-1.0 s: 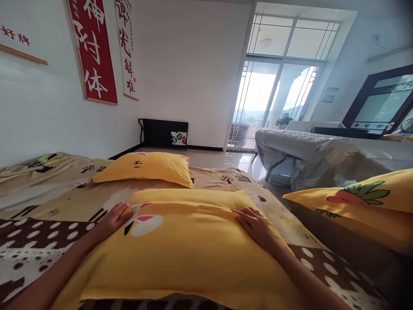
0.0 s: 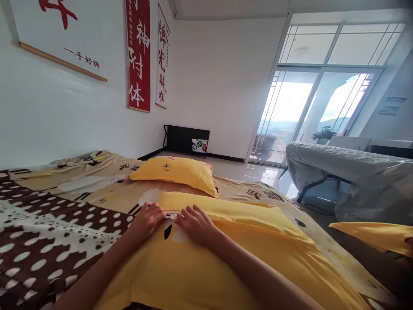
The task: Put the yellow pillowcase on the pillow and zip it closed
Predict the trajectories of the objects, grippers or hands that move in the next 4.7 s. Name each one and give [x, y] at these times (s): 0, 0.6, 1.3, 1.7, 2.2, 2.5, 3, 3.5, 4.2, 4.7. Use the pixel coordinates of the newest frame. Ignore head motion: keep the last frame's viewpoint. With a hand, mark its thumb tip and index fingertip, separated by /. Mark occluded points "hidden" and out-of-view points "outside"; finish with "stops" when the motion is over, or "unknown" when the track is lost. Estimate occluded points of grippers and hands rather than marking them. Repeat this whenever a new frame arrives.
pillow in yellow rabbit-print pillowcase: [216, 258] [211, 256] [227, 257] [229, 243] [240, 246] [238, 245] [236, 248] [248, 249] [243, 254] [244, 258]
left hand: [163, 216]/[165, 217] [154, 226]/[156, 227] [218, 221]/[220, 225] [293, 244]/[290, 247] [299, 246]/[294, 249] [298, 246]/[295, 250] [299, 248]/[296, 251] [305, 232]/[302, 235] [259, 224]/[258, 226] [247, 221]/[243, 227]
right hand: [179, 220]/[181, 222] [197, 236]/[192, 235] [300, 243]/[296, 243] [307, 249]/[299, 247] [312, 253]/[305, 254] [314, 253]/[304, 254] [305, 251]/[300, 256] [311, 240]/[303, 236] [310, 248]/[309, 254] [263, 233]/[259, 230]

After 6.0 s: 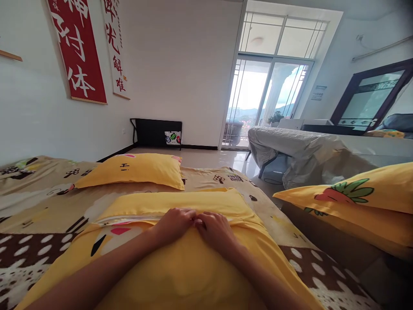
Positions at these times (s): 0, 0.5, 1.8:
pillow in yellow rabbit-print pillowcase: [183, 254] [179, 255] [163, 248]
left hand: [193, 220]/[191, 225] [149, 215]/[147, 220] [116, 226]/[123, 216]
right hand: [200, 224]/[197, 227] [198, 221]/[200, 227] [205, 221]/[209, 227]

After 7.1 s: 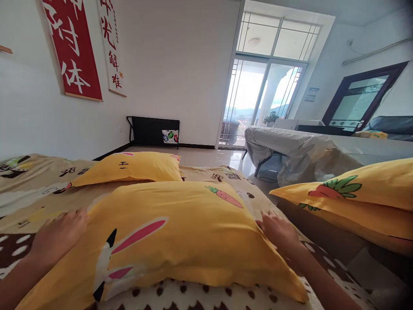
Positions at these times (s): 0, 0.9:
left hand: [91, 216]/[90, 221] [179, 196]/[181, 188]
right hand: [254, 219]/[254, 217] [205, 200]/[204, 189]

